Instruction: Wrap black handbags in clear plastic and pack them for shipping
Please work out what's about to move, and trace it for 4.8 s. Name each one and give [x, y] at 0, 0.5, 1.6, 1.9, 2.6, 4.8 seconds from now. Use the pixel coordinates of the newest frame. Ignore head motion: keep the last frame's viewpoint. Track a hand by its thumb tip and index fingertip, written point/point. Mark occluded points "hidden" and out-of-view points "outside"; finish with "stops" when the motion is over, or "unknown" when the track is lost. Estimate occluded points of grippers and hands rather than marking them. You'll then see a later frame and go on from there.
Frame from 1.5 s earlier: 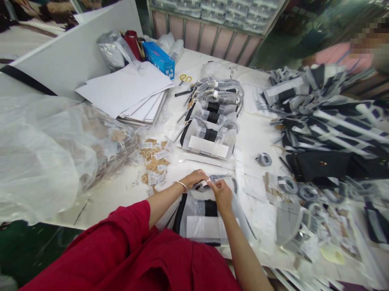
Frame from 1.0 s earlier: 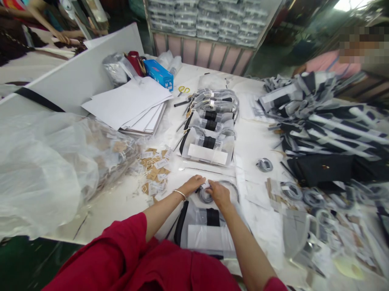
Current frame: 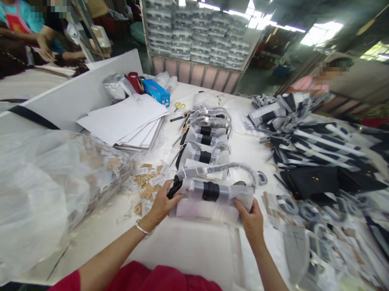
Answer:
plastic-wrapped black handbag with coiled strap: [210, 196] [200, 180] [204, 159] [207, 163] stops
black handbag with gold clasp: [312, 181] [312, 181] [312, 181] [312, 181] [312, 181] [325, 178]
left hand: [181, 193]/[176, 182] [195, 206]/[204, 196] [197, 174]/[209, 170] [203, 184]/[212, 176] [195, 236]/[207, 222] [203, 256]/[203, 225]
right hand: [236, 200]/[242, 195] [214, 187]/[225, 176] [220, 231]/[218, 220] [220, 230]/[221, 216] [282, 274]/[274, 262] [345, 174]/[342, 182]

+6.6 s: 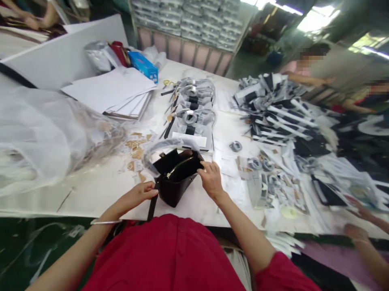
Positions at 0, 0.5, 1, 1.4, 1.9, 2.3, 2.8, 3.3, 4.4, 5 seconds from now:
black handbag with gold clasp: [176, 175] [194, 173] [195, 171] [196, 172] [199, 173] [199, 173] [196, 173] [194, 171] stops
small clear plastic sleeve: hidden hidden hidden hidden hidden hidden [235, 210] [196, 218] [208, 219] [170, 236]
left hand: [158, 192]/[154, 195] [182, 184]/[176, 188] [181, 192]/[177, 194] [184, 193]/[178, 193] [187, 194]/[180, 195] [187, 194]/[181, 195] [182, 200]/[178, 202] [177, 203]/[174, 206] [191, 216]/[190, 222] [182, 219]/[181, 204]
right hand: [202, 173]/[196, 172] [217, 178]/[214, 171] [278, 226]/[275, 230] [285, 212]/[292, 212] [283, 205]/[282, 202] [290, 210]/[287, 212] [239, 207]/[238, 216] [206, 223]/[203, 219] [224, 217]/[221, 212] [178, 213]/[179, 202]

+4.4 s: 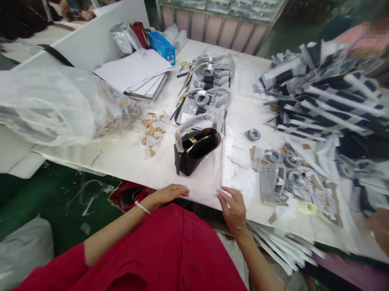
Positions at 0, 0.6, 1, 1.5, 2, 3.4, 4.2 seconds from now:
black handbag with gold clasp: [197, 150] [197, 150] [197, 150] [192, 151] [186, 147] [195, 150] [196, 146]
small clear plastic sleeve: [204, 195] [165, 200] [156, 193] [145, 192] [145, 190] [172, 169] [174, 169]
left hand: [187, 189]/[187, 194] [177, 189]/[180, 177] [162, 187]/[160, 188] [155, 182]/[157, 183] [155, 182]/[156, 182] [173, 162]/[171, 165] [176, 159]/[174, 163]
right hand: [221, 197]/[218, 192] [174, 182]/[178, 175] [168, 177]/[171, 180] [165, 175]/[171, 178] [165, 167]/[172, 169] [175, 162]/[175, 163] [180, 157]/[180, 161]

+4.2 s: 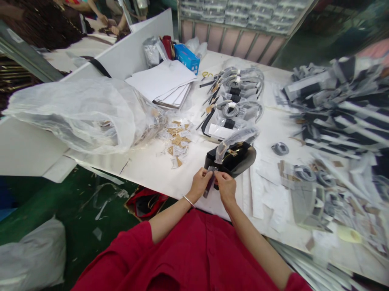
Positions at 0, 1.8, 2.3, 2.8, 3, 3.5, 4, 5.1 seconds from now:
black handbag with gold clasp: [231, 159] [234, 165] [235, 165] [236, 166] [236, 166] [233, 165] [231, 165] [229, 165]
small clear plastic sleeve: [209, 182] [212, 175] [211, 182] [214, 179] [215, 177] [215, 182] [209, 191] [213, 183]
left hand: [211, 172]/[209, 175] [225, 179]/[218, 179] [225, 179]/[220, 179] [226, 182]/[220, 183] [222, 181]/[220, 185] [217, 183]/[215, 188] stops

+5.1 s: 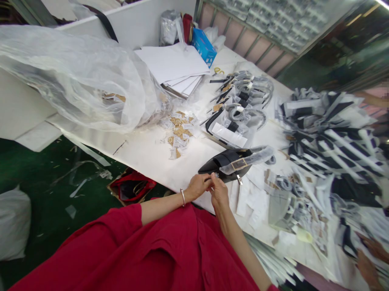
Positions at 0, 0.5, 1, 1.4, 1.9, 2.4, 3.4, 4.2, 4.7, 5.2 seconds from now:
black handbag with gold clasp: [227, 166] [227, 165] [226, 168] [226, 168] [227, 163] [225, 157] [221, 161] stops
small clear plastic sleeve: hidden hidden hidden hidden hidden hidden hidden hidden [271, 184] [281, 192]
left hand: [214, 180]/[213, 185] [214, 183]/[210, 185] [193, 193]/[190, 194] [202, 204]/[201, 204] [213, 175]/[212, 168] [219, 162]/[211, 150] [226, 187]/[225, 187] [218, 189]/[222, 192] [225, 191]/[221, 192] [222, 204]/[217, 207]
right hand: [214, 174]/[213, 181] [216, 176]/[211, 178] [233, 184]/[232, 189] [250, 155]/[251, 148] [244, 164]/[247, 163] [238, 181]/[240, 178] [239, 199]/[236, 195] [273, 199]/[269, 196] [273, 189]/[271, 189] [282, 202]/[281, 202]

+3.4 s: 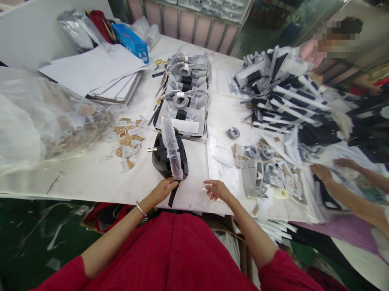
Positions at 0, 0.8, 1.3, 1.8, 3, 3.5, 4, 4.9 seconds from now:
small clear plastic sleeve: hidden hidden [238, 159] [239, 165] [158, 213] [161, 217] [164, 222] [169, 228]
left hand: [179, 183]/[183, 182] [176, 187]/[182, 188] [185, 186]/[183, 188] [184, 201]/[180, 206] [164, 207]/[164, 210] [166, 210]/[162, 219] [167, 219]/[168, 222] [173, 219]/[177, 222]
right hand: [206, 187]/[205, 184] [241, 173]/[238, 171] [240, 163]/[239, 164] [241, 175]/[243, 175] [181, 187]/[187, 183] [176, 187]/[182, 189] [179, 201]/[184, 196] [178, 201]/[183, 197]

